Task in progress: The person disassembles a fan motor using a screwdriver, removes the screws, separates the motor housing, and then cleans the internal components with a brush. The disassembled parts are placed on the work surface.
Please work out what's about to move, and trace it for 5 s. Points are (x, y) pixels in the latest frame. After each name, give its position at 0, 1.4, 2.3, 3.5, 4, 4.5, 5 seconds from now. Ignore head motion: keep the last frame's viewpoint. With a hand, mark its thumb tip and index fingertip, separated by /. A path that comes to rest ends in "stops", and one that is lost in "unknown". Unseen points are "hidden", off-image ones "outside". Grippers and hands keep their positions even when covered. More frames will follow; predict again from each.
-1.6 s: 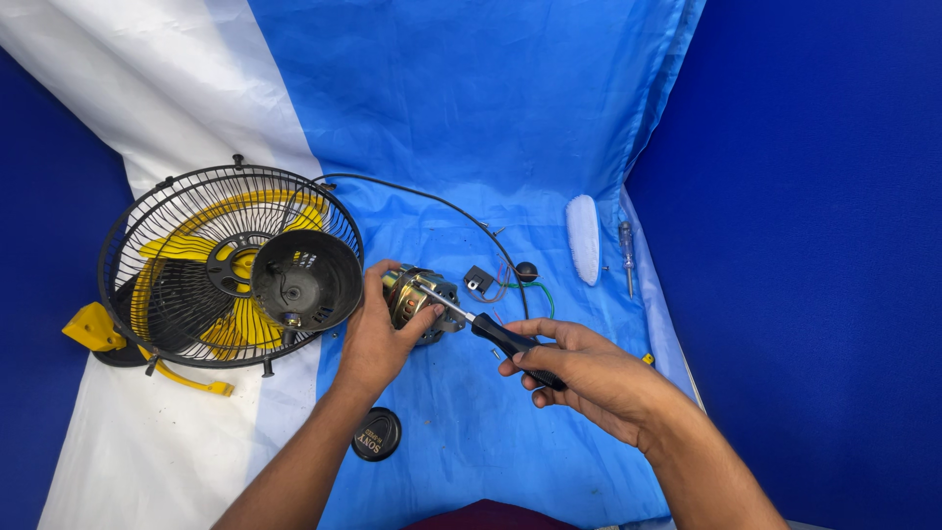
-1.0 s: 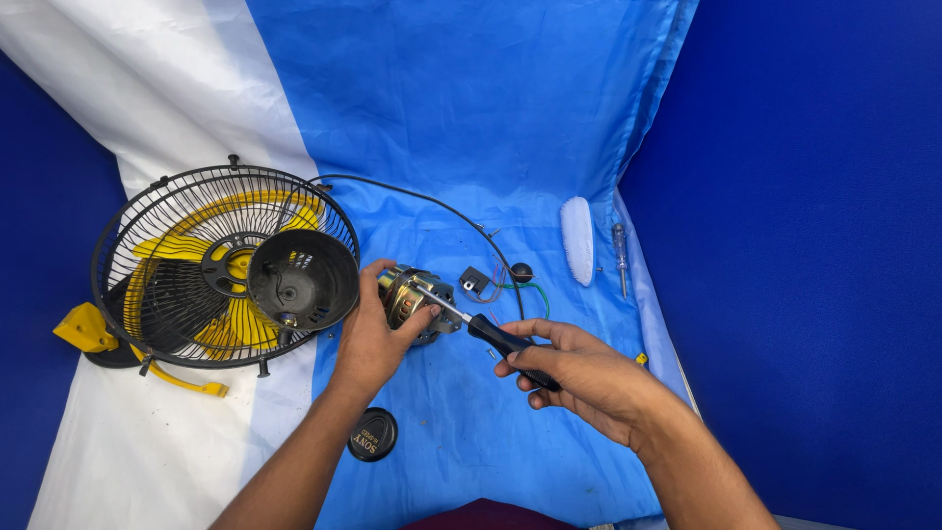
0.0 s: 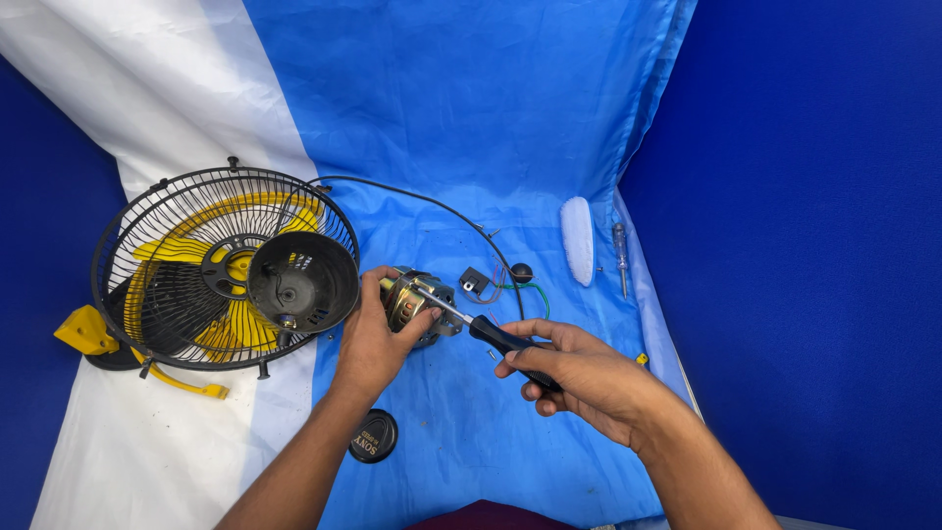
black-handled screwdriver: (489, 331) (504, 338) (487, 306) hidden (453, 279) stops
metal rear motor housing with wires: (433, 308) (434, 313) (434, 311) (428, 321) (416, 313) (459, 320) (500, 282)
brass-coloured front motor housing: (397, 300) (401, 306) (402, 309) (404, 302) (389, 306) (426, 297) (424, 306)
stator with copper windings: (414, 302) (416, 306) (417, 306) (416, 309) (399, 308) (445, 301) (446, 310)
left hand: (435, 312)/(395, 273) (439, 322)/(400, 282) (438, 331)/(396, 287) (443, 341)/(411, 294) (431, 318)/(393, 291) (441, 309)/(411, 266) (399, 294)/(401, 287)
right hand: (509, 357)/(500, 336) (517, 369)/(513, 367) (506, 334)/(515, 304) (444, 320)/(451, 315) (433, 308)/(447, 303) (460, 305)/(458, 310) (488, 269)/(504, 273)

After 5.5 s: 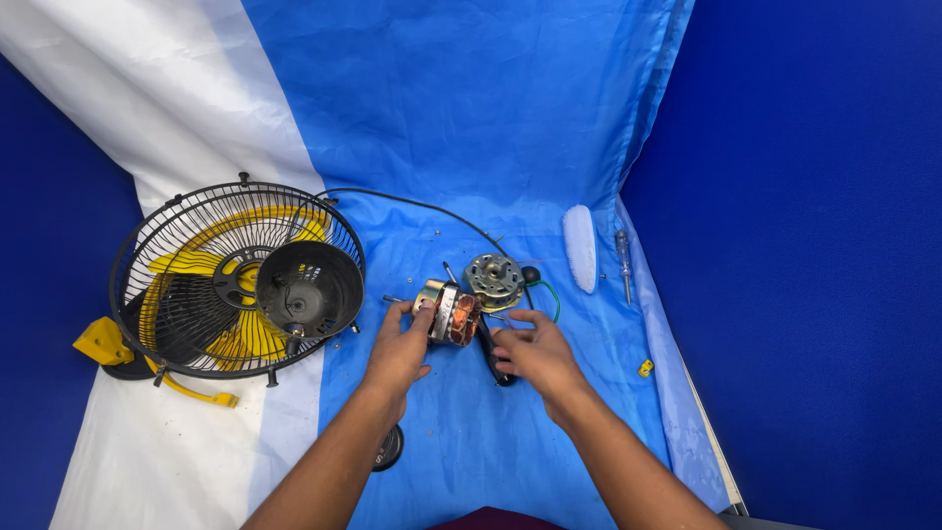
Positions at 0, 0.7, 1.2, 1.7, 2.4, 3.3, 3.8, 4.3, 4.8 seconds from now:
brass-coloured front motor housing: (428, 306) (427, 314) (429, 327) (425, 327) (428, 336) (426, 327) (445, 342) (454, 380) (454, 380)
stator with copper windings: (455, 317) (453, 322) (457, 330) (452, 334) (454, 343) (473, 347) (514, 320) (475, 328) (466, 338)
rotor with steel shaft: (395, 300) (396, 310) (388, 316) (384, 324) (387, 332) (441, 335) (489, 293) (444, 298) (439, 314)
left hand: (427, 304)/(422, 308) (429, 304)/(423, 316) (434, 305)/(423, 314) (423, 312)/(430, 318) (427, 314)/(440, 329) (414, 295)/(416, 302) (441, 296)/(416, 286) (474, 290)/(482, 296) (418, 287)/(432, 280)
right hand: (491, 329)/(510, 313) (461, 348)/(462, 335) (449, 363)/(480, 299) (442, 378)/(456, 302) (443, 382)/(466, 323) (466, 370)/(495, 333) (532, 320)/(529, 315) (495, 322)/(487, 330) (487, 332)/(481, 338)

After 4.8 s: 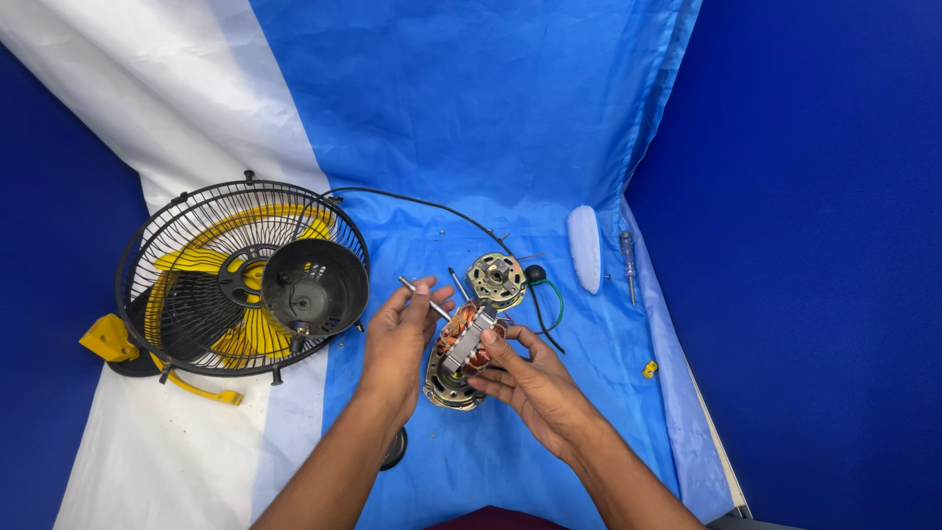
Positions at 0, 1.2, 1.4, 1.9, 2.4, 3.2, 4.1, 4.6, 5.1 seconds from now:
black-handled screwdriver: (462, 289) (462, 289) (462, 289) (462, 289) (513, 328) stops
stator with copper windings: (469, 337) (452, 328) (453, 317) (451, 308) (473, 298) stops
rotor with steel shaft: (443, 314) (432, 309) (430, 308) (563, 321) (540, 310) stops
left hand: (421, 287)/(436, 279) (463, 309)/(436, 304) (463, 303)/(422, 300) (436, 275)/(404, 275) (445, 351)/(429, 331) (409, 360)/(406, 349) (401, 380)/(398, 345) stops
right hand: (491, 331)/(485, 337) (473, 353)/(459, 379) (483, 340)/(480, 376) (574, 327)/(562, 355) (543, 351)/(534, 342) (560, 362)/(558, 351) (562, 358)/(563, 350) (558, 362)/(559, 354) (559, 369)/(561, 361)

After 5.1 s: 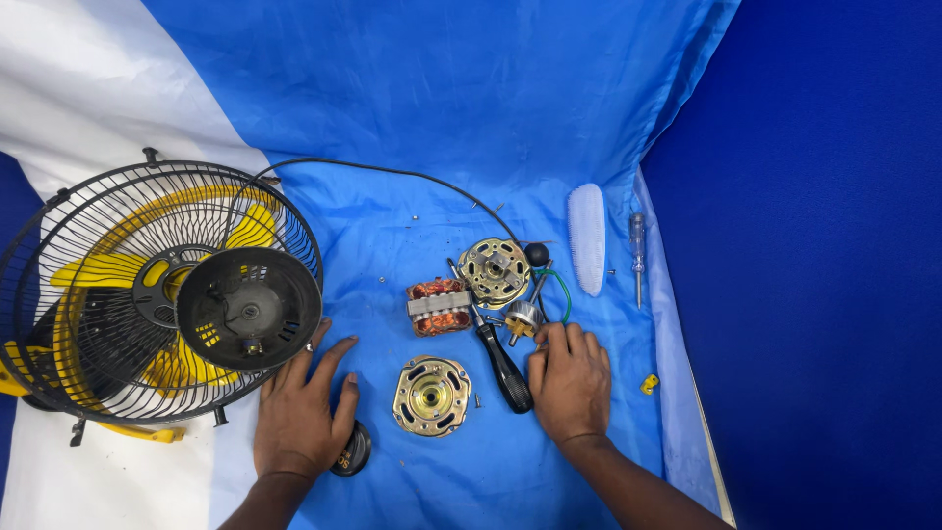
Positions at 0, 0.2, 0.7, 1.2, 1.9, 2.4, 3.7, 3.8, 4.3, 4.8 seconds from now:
blue scrub brush with white bristles: (587, 238) (587, 238) (587, 238) (587, 238) (606, 224) (585, 239) (551, 385) (551, 384) (552, 389) (472, 462)
round black Sony cap: (350, 449) (350, 449) (350, 449) (350, 449) (350, 449) (350, 449) (350, 449) (361, 442) (339, 448) (403, 375)
left hand: (352, 381)/(351, 338) (350, 378)/(350, 335) (370, 368)/(359, 323) (380, 335)/(371, 293) (378, 351)/(369, 310) (386, 370)/(369, 321) (389, 416)/(361, 367) (388, 432)/(361, 382) (372, 436)/(324, 416) (376, 360)/(395, 356)
right hand: (541, 350)/(544, 341) (541, 354)/(543, 345) (554, 327)/(556, 318) (565, 304)/(568, 295) (593, 236)/(641, 217) (575, 243)/(586, 227) (546, 348)/(548, 342) (547, 345)/(548, 342) (547, 348)/(548, 345) (445, 390)/(473, 353)

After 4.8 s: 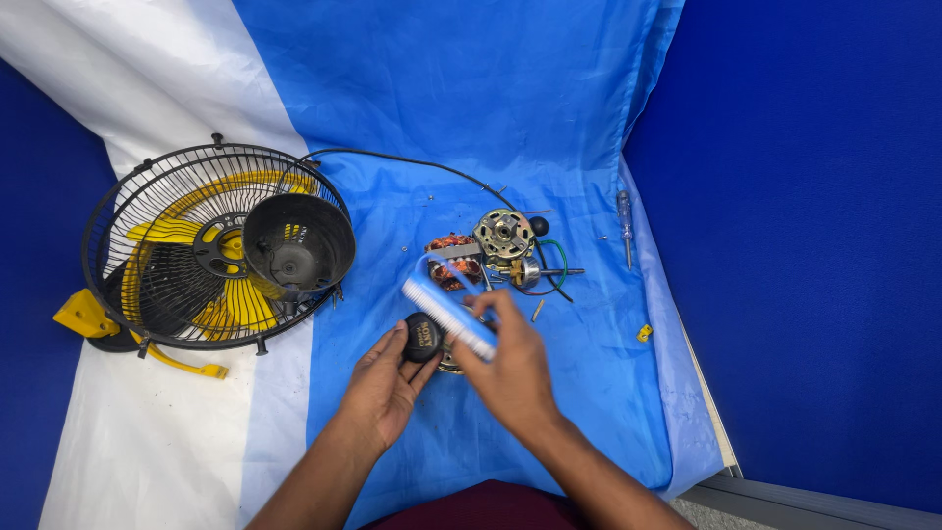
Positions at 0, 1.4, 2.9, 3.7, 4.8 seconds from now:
blue scrub brush with white bristles: (450, 309) (477, 292) (473, 295) (504, 299) (497, 301)
round black Sony cap: (421, 337) (449, 314) (443, 310) (475, 308) (466, 313)
left hand: (400, 326)/(417, 326) (427, 285)/(472, 275) (425, 292)/(459, 275) (477, 314)/(478, 291) (462, 317)/(465, 293)
right hand: (453, 337)/(478, 306) (457, 294)/(502, 238) (450, 298)/(489, 237) (490, 274)/(518, 231) (476, 277)/(508, 225)

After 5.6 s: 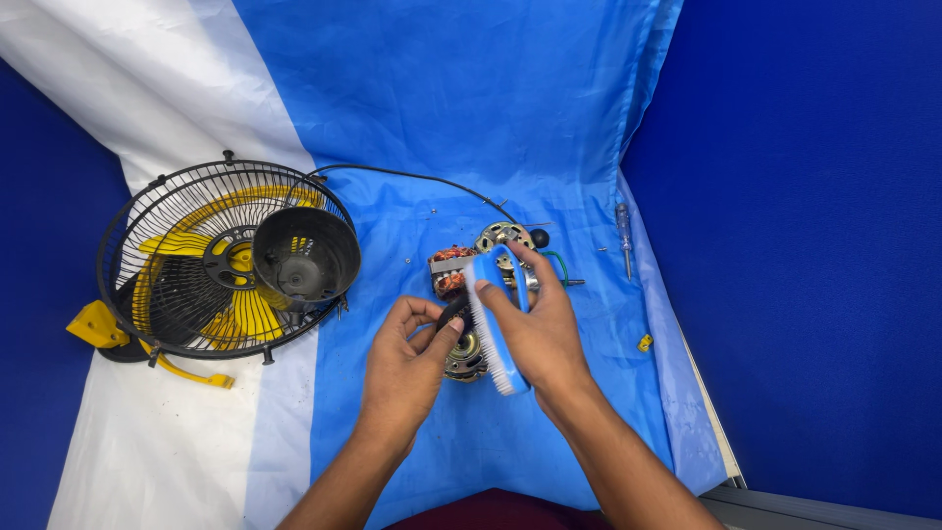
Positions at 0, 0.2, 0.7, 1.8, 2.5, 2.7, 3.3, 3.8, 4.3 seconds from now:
blue scrub brush with white bristles: (497, 319) (494, 319) (487, 323) (482, 311) (468, 318) (496, 312) (467, 328) (487, 319) (489, 318)
left hand: (458, 326)/(448, 322) (466, 331)/(448, 331) (466, 328)/(469, 306) (461, 328)/(441, 327) (457, 328)/(438, 318) (458, 334)/(435, 301) (453, 323)/(448, 321) (464, 344)/(448, 316) (464, 336)/(456, 310)
right hand: (471, 286)/(500, 242) (474, 285)/(501, 242) (461, 293)/(488, 238) (459, 282)/(487, 220) (452, 299)/(481, 236) (469, 277)/(504, 223) (455, 305)/(474, 262) (465, 289)/(498, 246) (465, 285)/(484, 239)

